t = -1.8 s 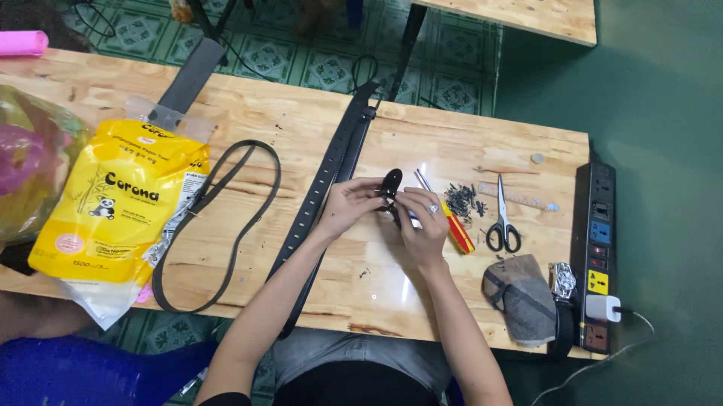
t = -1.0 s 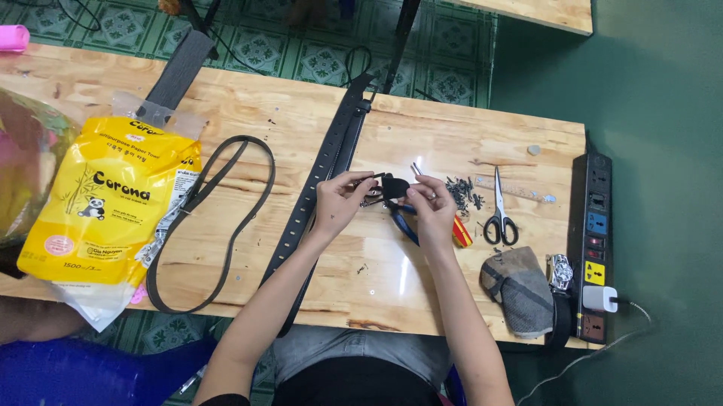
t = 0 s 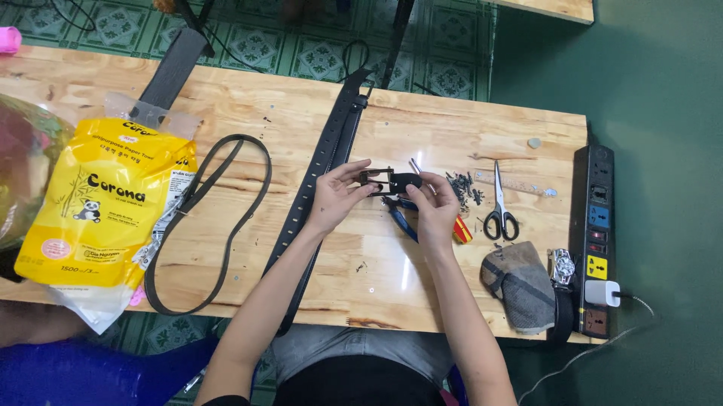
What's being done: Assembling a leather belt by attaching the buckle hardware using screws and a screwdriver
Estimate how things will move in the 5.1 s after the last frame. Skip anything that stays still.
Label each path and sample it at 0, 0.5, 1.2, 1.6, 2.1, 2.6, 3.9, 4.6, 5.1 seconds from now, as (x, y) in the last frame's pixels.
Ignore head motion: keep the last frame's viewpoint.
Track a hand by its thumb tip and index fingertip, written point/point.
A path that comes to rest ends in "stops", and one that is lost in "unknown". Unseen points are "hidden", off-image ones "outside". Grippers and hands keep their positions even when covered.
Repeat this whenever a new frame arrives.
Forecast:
metal belt buckle with black leather tab: (391, 183) (385, 183) (384, 182) (379, 187) (377, 186) (374, 187) (374, 192) (379, 194) (365, 182)
left hand: (375, 188)/(371, 161) (368, 178)/(372, 162) (364, 173)/(372, 164) (381, 197)/(369, 174) (380, 193)/(369, 174) (379, 192)/(366, 175) (381, 198)/(380, 186) (386, 203)/(385, 188) (369, 182)/(368, 176)
right hand: (408, 189)/(418, 175) (403, 189)/(411, 177) (402, 189)/(408, 185) (396, 191)/(407, 186) (388, 197)/(403, 178) (390, 193)/(394, 185) (387, 194)/(387, 184) (396, 191)/(393, 191) (388, 194)/(386, 186)

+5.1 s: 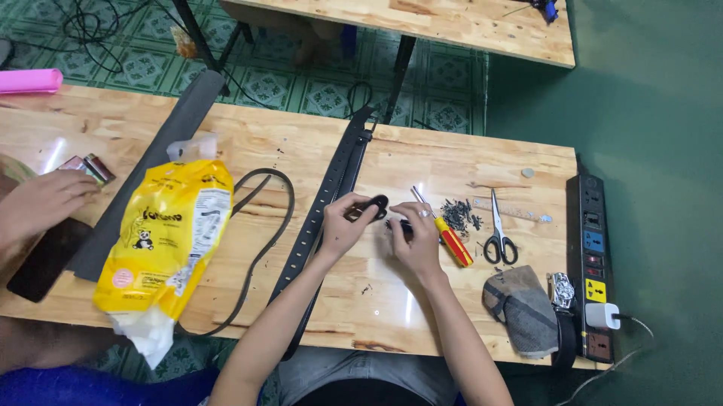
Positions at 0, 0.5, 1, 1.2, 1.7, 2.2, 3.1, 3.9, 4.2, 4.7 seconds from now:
metal belt buckle with black leather tab: (371, 208) (358, 200) (359, 198) (360, 198) (368, 200) (371, 202) (373, 213) (381, 213) (380, 214) (388, 209)
small black belt keeper loop: hidden (373, 223) (374, 225) (378, 220) (394, 211) (395, 210) (388, 214) hidden hidden hidden
left hand: (375, 207)/(373, 202) (359, 195)/(356, 190) (362, 196)/(360, 192) (364, 197)/(361, 192) (373, 204)/(370, 194) (378, 209)/(377, 193) (381, 214)/(385, 210) (385, 219)/(384, 204) (385, 223)/(379, 201) (386, 217)/(379, 205)
right hand: (393, 218)/(390, 211) (378, 231)/(376, 227) (379, 230)/(377, 225) (383, 223)/(379, 221) (399, 216)/(396, 207) (400, 215)/(401, 204) (392, 219)/(390, 208) (389, 220)/(393, 203) (386, 220)/(398, 200) (393, 216)/(407, 198)

